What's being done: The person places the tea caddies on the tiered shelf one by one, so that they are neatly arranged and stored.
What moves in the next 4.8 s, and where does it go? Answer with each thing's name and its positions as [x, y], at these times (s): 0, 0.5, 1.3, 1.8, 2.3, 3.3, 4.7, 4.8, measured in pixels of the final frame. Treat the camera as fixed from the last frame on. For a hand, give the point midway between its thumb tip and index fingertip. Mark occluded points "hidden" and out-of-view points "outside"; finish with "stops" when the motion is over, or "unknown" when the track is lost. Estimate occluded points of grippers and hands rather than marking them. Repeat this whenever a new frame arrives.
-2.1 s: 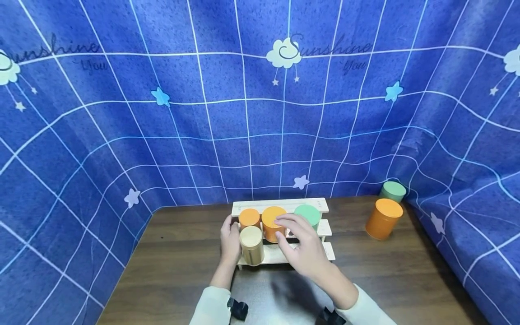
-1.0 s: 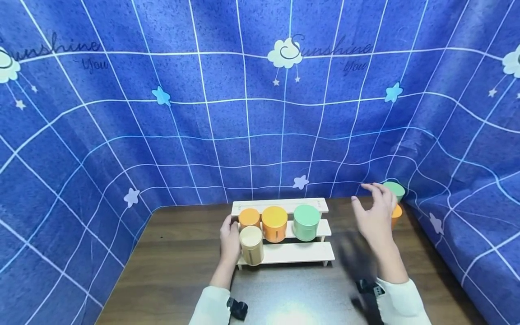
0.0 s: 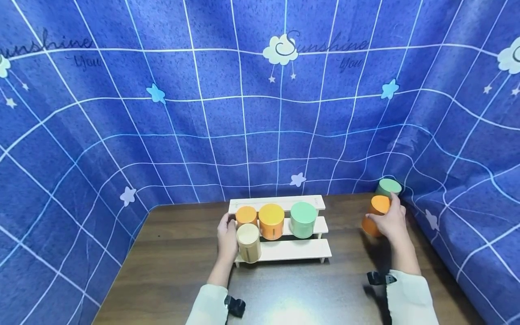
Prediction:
tall orange tea caddy: [377, 216] [374, 215] [365, 213] [353, 225] [328, 239] [282, 246] stops
right hand: [376, 204] [377, 199] [366, 193] [349, 205] [321, 227] [275, 240] stops

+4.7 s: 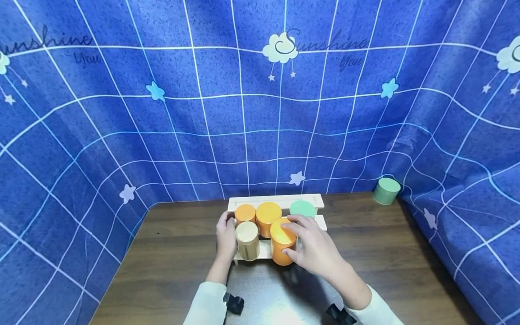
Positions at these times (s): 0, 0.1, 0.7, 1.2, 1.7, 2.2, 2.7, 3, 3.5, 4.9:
right hand: [277, 239] [277, 239] [280, 237] [281, 235] [281, 236] [283, 235] [289, 224] [307, 208] [337, 192] [386, 188]

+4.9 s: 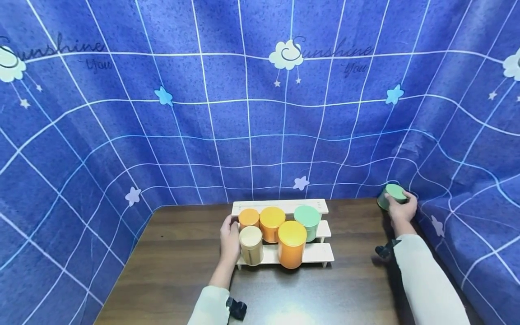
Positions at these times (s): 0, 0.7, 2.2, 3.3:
short green tea caddy: [392, 198] [367, 197] [323, 244] [322, 249]
right hand: [390, 194] [373, 190] [323, 246] [317, 247]

